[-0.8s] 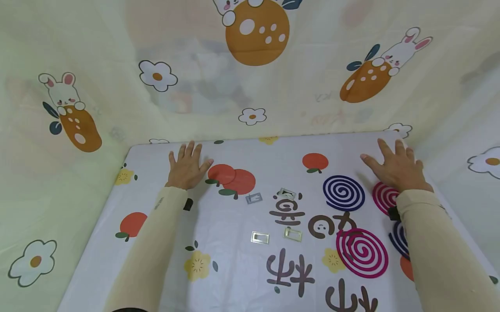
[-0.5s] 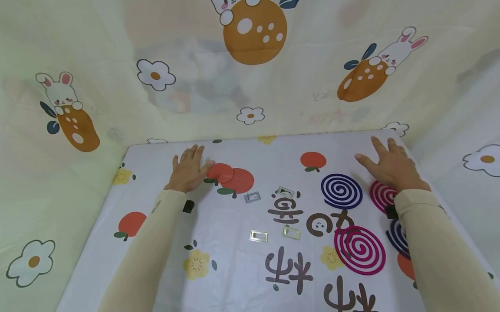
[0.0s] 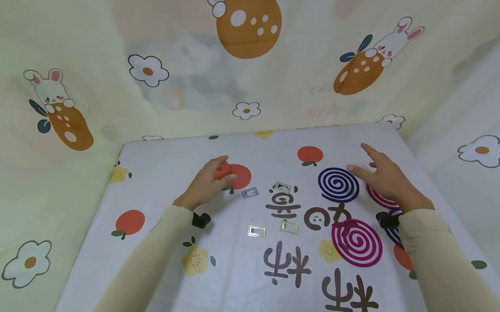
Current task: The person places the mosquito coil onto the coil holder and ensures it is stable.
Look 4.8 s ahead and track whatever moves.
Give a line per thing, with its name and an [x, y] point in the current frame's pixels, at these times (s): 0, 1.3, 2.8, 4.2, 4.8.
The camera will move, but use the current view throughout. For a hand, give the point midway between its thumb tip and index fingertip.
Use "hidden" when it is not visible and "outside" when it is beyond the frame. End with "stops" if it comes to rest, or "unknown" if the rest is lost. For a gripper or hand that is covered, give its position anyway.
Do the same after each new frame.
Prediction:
pink mosquito coil: [357, 243] [357, 242] [347, 243] [309, 231] [303, 231]
small metal coil holder: [290, 227] [290, 227] [297, 233] stops
left hand: [241, 166] [292, 224] [296, 240] [303, 247] [305, 247]
right hand: [360, 155] [369, 226] [355, 227] [321, 215] [316, 215]

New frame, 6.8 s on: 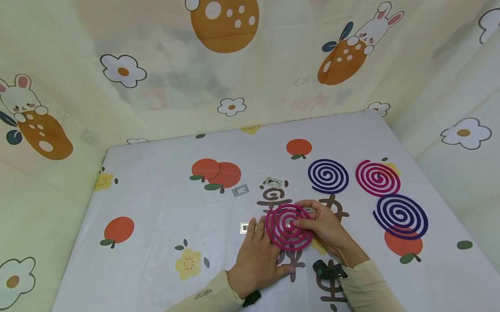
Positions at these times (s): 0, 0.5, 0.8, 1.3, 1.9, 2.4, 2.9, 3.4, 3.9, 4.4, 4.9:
pink mosquito coil: [290, 227] [290, 227] [290, 227] [290, 227] [289, 227] [289, 227] [289, 227] [289, 228] [292, 227] [308, 224] [323, 222]
right hand: [301, 211] [301, 211] [301, 211] [301, 212] [301, 212] [301, 212] [301, 212] [301, 211] [301, 210] [318, 208] [333, 207]

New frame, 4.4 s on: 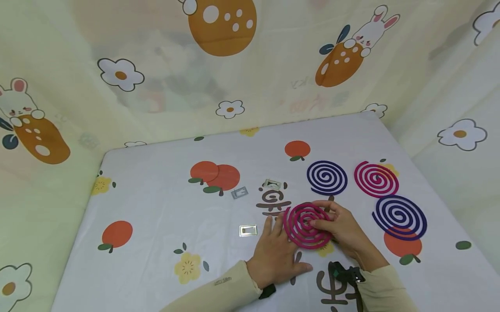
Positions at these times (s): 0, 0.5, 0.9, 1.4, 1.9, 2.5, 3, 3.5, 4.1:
pink mosquito coil: [308, 225] [322, 224] [329, 222] [335, 220] [338, 218] stops
left hand: [316, 243] [330, 240] [336, 239] [341, 237] [344, 235] [345, 235] [322, 236] [291, 219] [257, 229]
right hand: [317, 210] [332, 208] [338, 207] [345, 206] [349, 204] [350, 203] [353, 203] [376, 193] [417, 203]

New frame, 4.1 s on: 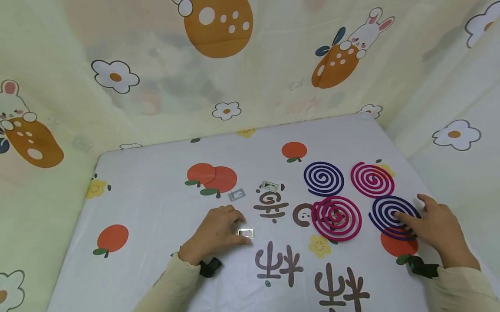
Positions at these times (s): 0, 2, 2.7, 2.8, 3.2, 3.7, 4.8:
purple mosquito coil: [395, 218] hidden [334, 219] [327, 220] [307, 223] [293, 230] [284, 232]
small metal coil holder: [246, 234] [272, 234] [273, 233] [274, 233] [276, 234] [280, 233] hidden
left hand: [255, 231] [276, 234] [274, 241] [274, 242] [277, 243] [279, 244] unknown

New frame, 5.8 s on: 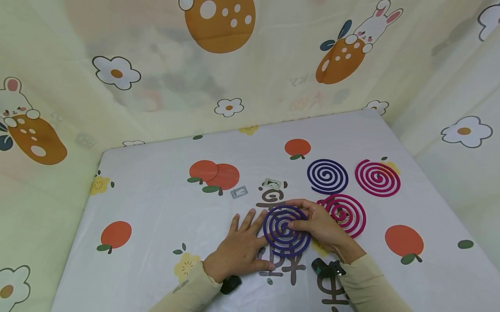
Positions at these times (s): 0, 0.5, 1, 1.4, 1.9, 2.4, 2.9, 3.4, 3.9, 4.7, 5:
right hand: [293, 213] [293, 213] [294, 213] [294, 212] [296, 209] [297, 204] [298, 204] [298, 205] [298, 205] [297, 205] [306, 189]

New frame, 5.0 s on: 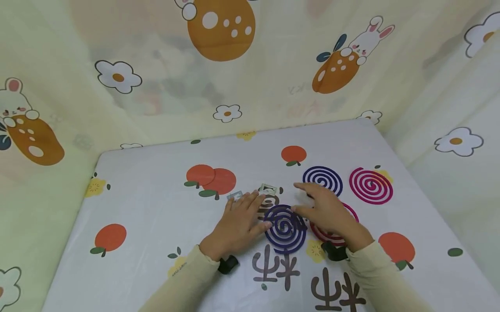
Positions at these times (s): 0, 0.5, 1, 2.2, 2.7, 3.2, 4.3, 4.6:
purple mosquito coil: [323, 183] [323, 183] [323, 184] [318, 184] [314, 180] [309, 177] [296, 177] [295, 178]
small metal coil holder: [268, 189] [268, 189] [268, 190] [274, 191] [277, 191] [280, 192] hidden hidden
left hand: [275, 207] [270, 186] [276, 189] [277, 196] [279, 197] [282, 196] unknown
right hand: [301, 194] [330, 170] [337, 177] [331, 177] [323, 168] [318, 164] [304, 165] [303, 167]

